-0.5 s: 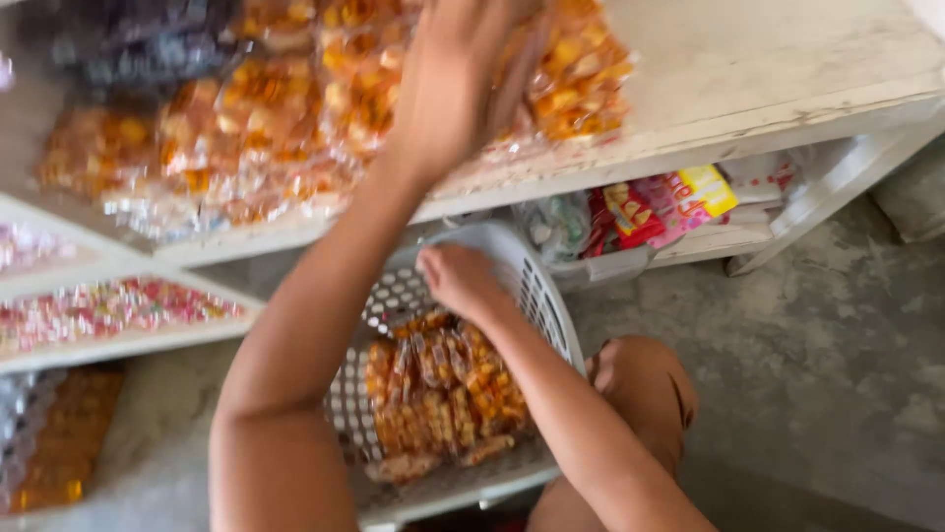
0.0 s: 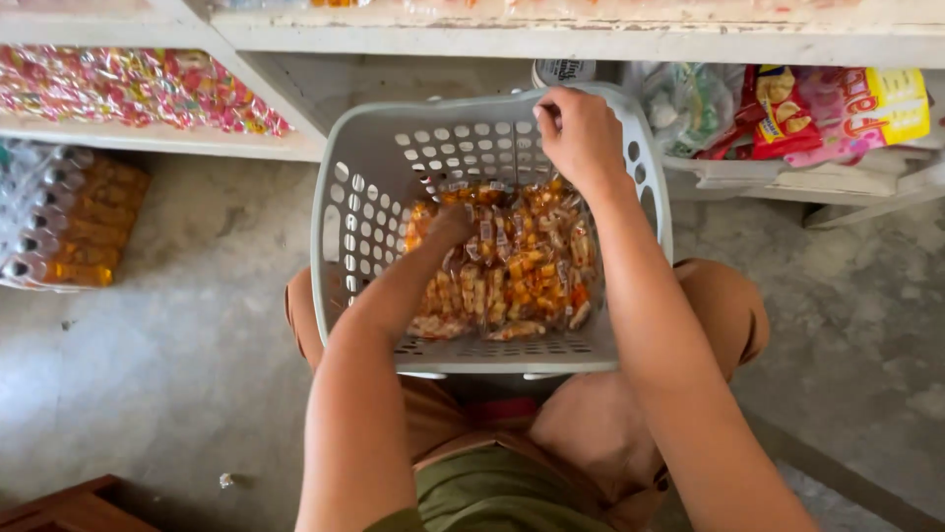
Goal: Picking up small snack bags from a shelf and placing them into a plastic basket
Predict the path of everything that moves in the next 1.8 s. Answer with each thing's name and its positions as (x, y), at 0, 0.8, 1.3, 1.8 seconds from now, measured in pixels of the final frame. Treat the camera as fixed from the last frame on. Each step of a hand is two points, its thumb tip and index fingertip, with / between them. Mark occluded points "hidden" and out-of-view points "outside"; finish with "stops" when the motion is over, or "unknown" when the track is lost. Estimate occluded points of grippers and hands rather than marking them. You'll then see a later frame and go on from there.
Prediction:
clear bag of orange snacks: hidden (474, 203) (461, 160) (455, 181)
left hand: (468, 231)/(458, 230) (467, 231)/(460, 242) (462, 136)/(455, 115) (438, 143)/(440, 142)
right hand: (542, 120)/(539, 116) (521, 134)/(521, 132) (462, 144)/(479, 138) (459, 137)/(463, 133)

